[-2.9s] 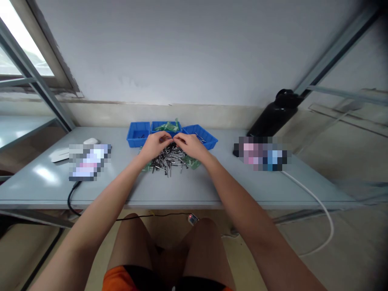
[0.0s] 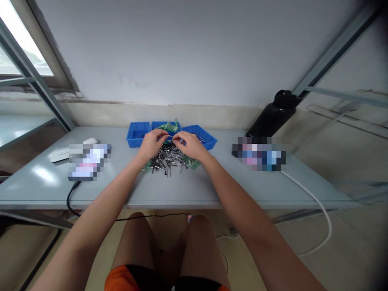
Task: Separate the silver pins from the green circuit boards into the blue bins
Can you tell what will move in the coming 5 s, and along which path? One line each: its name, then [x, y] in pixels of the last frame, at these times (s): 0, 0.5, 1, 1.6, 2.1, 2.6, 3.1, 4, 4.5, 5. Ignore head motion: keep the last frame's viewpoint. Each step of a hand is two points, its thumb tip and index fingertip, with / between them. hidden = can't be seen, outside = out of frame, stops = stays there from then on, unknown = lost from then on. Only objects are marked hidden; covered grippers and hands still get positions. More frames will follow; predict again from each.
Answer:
silver pin: [170, 140] [192, 135] hidden hidden hidden hidden hidden hidden hidden hidden
left hand: [167, 136]/[169, 136] [163, 134]/[163, 128] [154, 131]/[150, 122] [164, 150]/[165, 152] [161, 176]/[160, 174] [166, 166]/[163, 164] [166, 148]/[168, 151] [168, 131]/[171, 132] [170, 135]/[172, 140] [170, 133]/[172, 134]
right hand: [174, 142]/[172, 142] [191, 135]/[192, 137] [182, 134]/[180, 132] [177, 152]/[174, 152] [177, 152]/[179, 155] [175, 168]/[177, 168] [170, 163]/[172, 167] [176, 135]/[175, 137] [179, 129]/[176, 132] [173, 138]/[171, 143]

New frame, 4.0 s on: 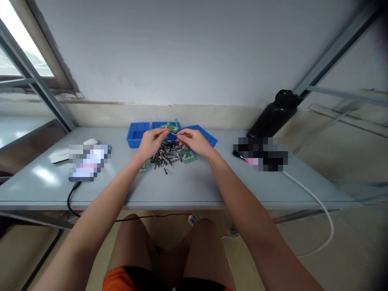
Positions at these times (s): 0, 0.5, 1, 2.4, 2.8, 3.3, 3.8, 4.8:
left hand: [168, 132]/[171, 132] [170, 135]/[172, 140] [170, 133]/[172, 134] [170, 136]/[170, 139] [167, 132]/[170, 132] [169, 134]/[174, 131] [170, 139]/[171, 137] [173, 142]/[173, 138]

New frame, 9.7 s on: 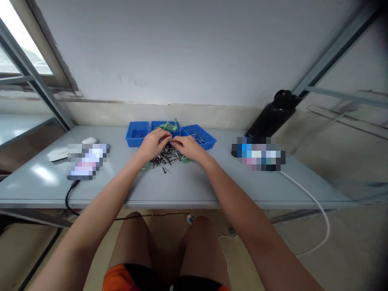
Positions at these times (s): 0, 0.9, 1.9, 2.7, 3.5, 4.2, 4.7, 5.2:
silver pin: [172, 139] [175, 132] [171, 138] [170, 136] [189, 131] hidden hidden hidden
left hand: [170, 137]/[171, 138] [170, 138]/[171, 141] [168, 139]/[170, 140] [164, 136]/[166, 139] [168, 156]/[168, 158] [168, 152]/[169, 155] [168, 141]/[169, 144] [169, 144]/[170, 146]
right hand: [172, 143]/[171, 146] [179, 129]/[178, 130] [174, 137]/[172, 140] [176, 138]/[174, 139] [190, 132]/[186, 129] [174, 144]/[170, 144] [173, 144]/[170, 144] [174, 141]/[170, 141]

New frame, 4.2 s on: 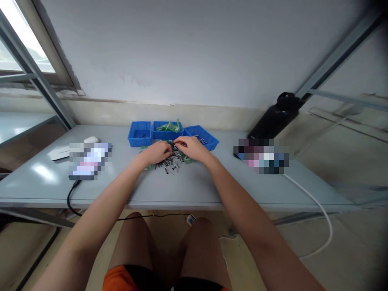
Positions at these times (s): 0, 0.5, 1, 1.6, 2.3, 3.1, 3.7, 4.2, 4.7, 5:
left hand: [170, 152]/[171, 156] [171, 141]/[172, 144] [172, 145]/[173, 146] [172, 139]/[172, 140] [170, 139]/[171, 140] [170, 140]/[172, 141] [177, 141]/[177, 140] [171, 139]/[172, 139] [172, 140]/[171, 138] [171, 138]/[172, 136]
right hand: [177, 144]/[172, 144] [176, 144]/[173, 144] [177, 141]/[173, 141] [177, 142]/[173, 141] [176, 141]/[171, 141] [176, 138]/[174, 137] [175, 143]/[172, 143] [175, 139]/[175, 142] [177, 137]/[178, 140] [178, 137]/[179, 140]

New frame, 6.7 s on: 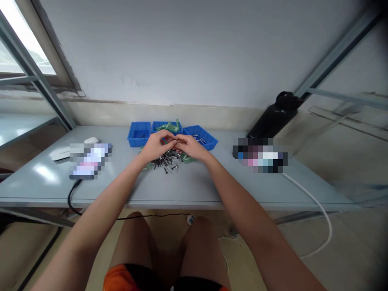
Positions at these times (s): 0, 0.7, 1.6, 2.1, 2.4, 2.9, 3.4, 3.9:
left hand: [174, 141]/[174, 141] [173, 139]/[173, 138] [172, 143]/[173, 142] [172, 139]/[174, 139] [174, 143]/[174, 143] [169, 139]/[170, 138] [168, 141]/[169, 141] [140, 133]/[138, 134]
right hand: [171, 144]/[173, 146] [174, 143]/[175, 143] [173, 138]/[175, 138] [172, 142]/[174, 146] [170, 146]/[171, 148] [175, 138]/[175, 141] [175, 139]/[174, 141] [173, 145]/[171, 146]

